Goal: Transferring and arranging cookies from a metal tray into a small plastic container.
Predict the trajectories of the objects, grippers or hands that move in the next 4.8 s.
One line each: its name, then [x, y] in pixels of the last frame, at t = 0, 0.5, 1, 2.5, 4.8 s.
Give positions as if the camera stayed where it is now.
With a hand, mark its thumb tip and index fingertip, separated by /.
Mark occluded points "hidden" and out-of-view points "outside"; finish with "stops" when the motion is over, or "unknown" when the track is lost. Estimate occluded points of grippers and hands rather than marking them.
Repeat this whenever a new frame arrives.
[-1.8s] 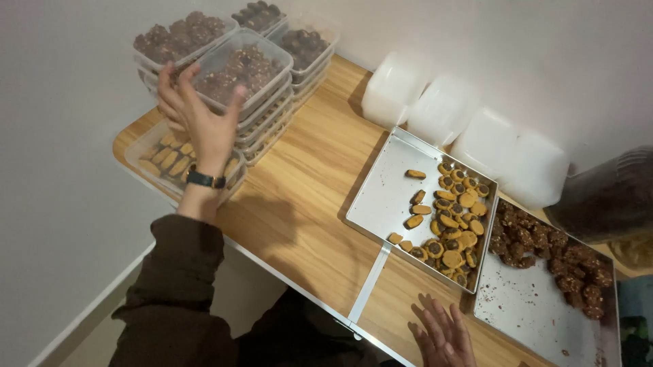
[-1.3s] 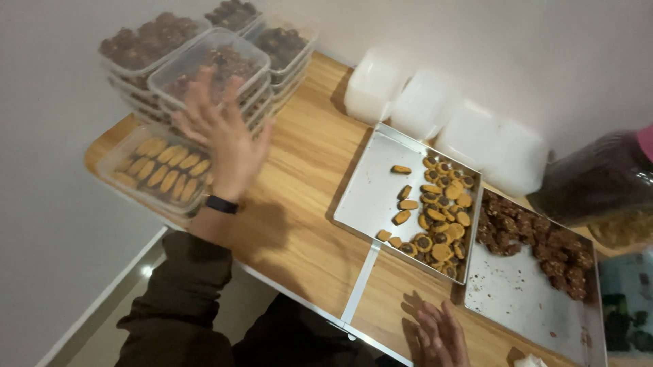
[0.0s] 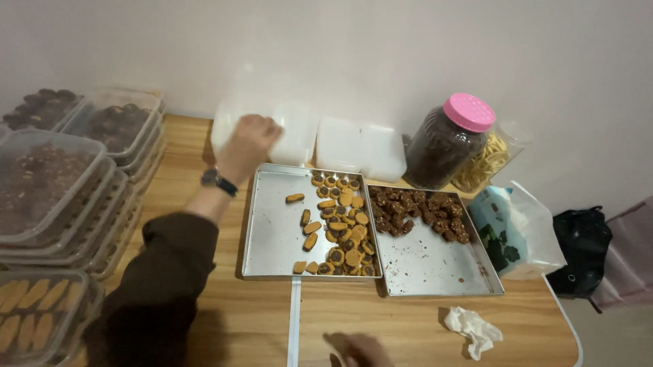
small clear open plastic container: [248, 114] [379, 328] [338, 326] [316, 315] [338, 311]
crumpled white tissue: [472, 329] [472, 329] [468, 327] [448, 328] [462, 323]
left hand: [272, 137]/[279, 134] [358, 304]/[372, 229] [334, 321]/[337, 275] [322, 346]/[288, 263] unknown
right hand: [324, 334]/[335, 338] outside [447, 332]/[455, 311] [466, 339]/[459, 325] [364, 353]/[368, 329]

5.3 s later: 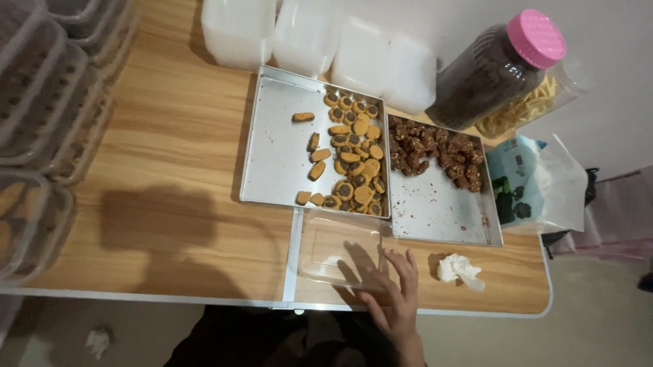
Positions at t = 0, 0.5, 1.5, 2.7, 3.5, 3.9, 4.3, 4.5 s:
right hand: [361, 291]/[370, 270] [362, 290]/[369, 269] [395, 253]/[398, 238] [317, 245]/[316, 234] [313, 240]/[319, 223] [364, 206]/[362, 200] [347, 199]/[341, 184] [350, 200]/[350, 181]

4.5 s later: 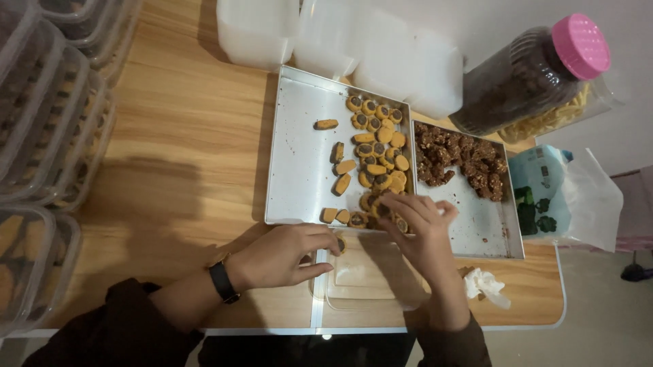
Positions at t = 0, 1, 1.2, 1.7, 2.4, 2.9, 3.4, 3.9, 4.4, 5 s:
round chocolate-centered cookie: [382, 209] [353, 247] stops
round chocolate-centered cookie: [358, 220] [358, 220] [358, 220] [358, 220] [357, 220] [355, 222] [387, 278] [377, 275] [376, 249] [369, 248]
right hand: [381, 219]/[383, 200] [363, 264]/[361, 248] [362, 261]/[358, 249] [373, 257]/[369, 250] [361, 220]/[367, 217] [360, 228]/[360, 219] [392, 285]/[394, 273] [387, 300]/[378, 289] [386, 279]/[378, 258] [385, 276]/[374, 252]

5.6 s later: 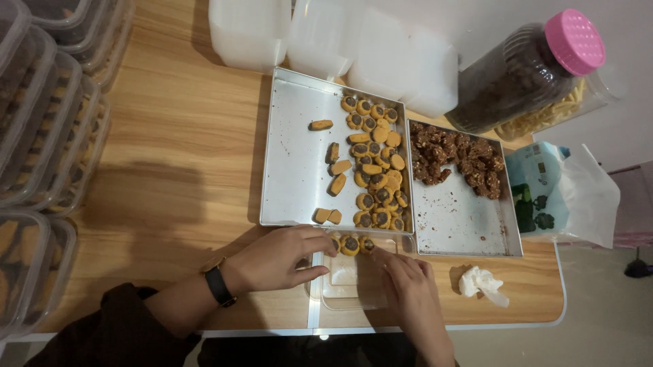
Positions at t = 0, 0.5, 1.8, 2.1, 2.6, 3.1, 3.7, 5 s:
round chocolate-centered cookie: hidden hidden [391, 262] [389, 260] [386, 253] [384, 248] stops
right hand: [381, 271]/[374, 256] [408, 242]/[404, 231] [393, 263]/[397, 258] [392, 260]/[396, 254] [390, 265]/[395, 257] [385, 257]/[390, 245] [414, 225]/[413, 217] [397, 229]/[406, 214]

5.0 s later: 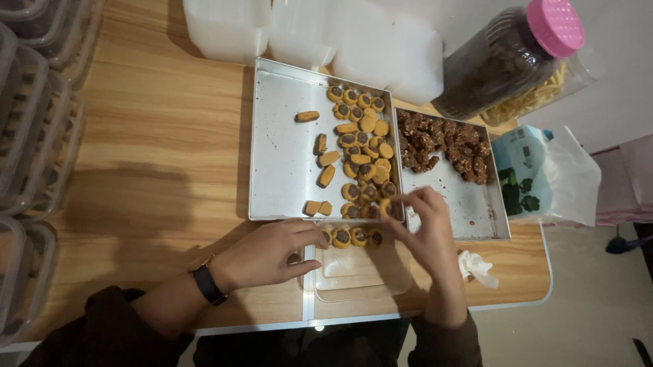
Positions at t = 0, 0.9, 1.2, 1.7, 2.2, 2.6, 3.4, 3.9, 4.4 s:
round chocolate-centered cookie: [389, 209] [338, 266] [323, 265] [321, 260] stops
round chocolate-centered cookie: hidden hidden hidden hidden hidden [381, 199] [351, 266] [345, 264] [341, 261]
right hand: [386, 219]/[394, 203] [342, 282]/[343, 256] [328, 276]/[330, 254] [324, 270]/[327, 250] [372, 223]/[373, 215] [366, 201]/[377, 188] [357, 280]/[347, 252] [351, 276]/[347, 254] [346, 273]/[347, 254]

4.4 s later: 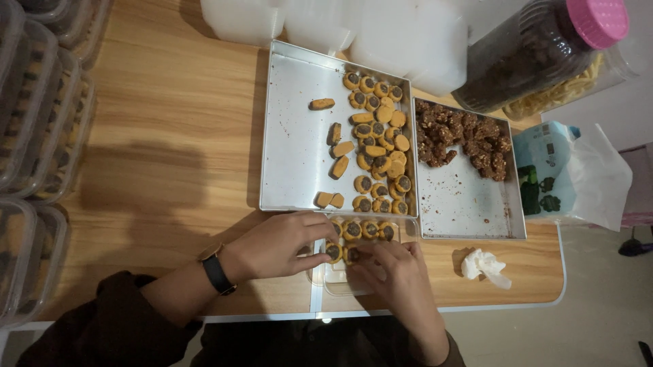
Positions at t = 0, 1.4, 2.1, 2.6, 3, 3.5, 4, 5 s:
round chocolate-centered cookie: [363, 185] [363, 185] [364, 185] [378, 195] [385, 260] [379, 256] [369, 250] [368, 251]
right hand: [357, 267]/[358, 249] [331, 265]/[345, 258] [361, 193]/[372, 177] [376, 207]/[381, 188] [384, 271]/[387, 257] [380, 271]/[385, 253] [371, 262]/[375, 245] [357, 264]/[348, 256]

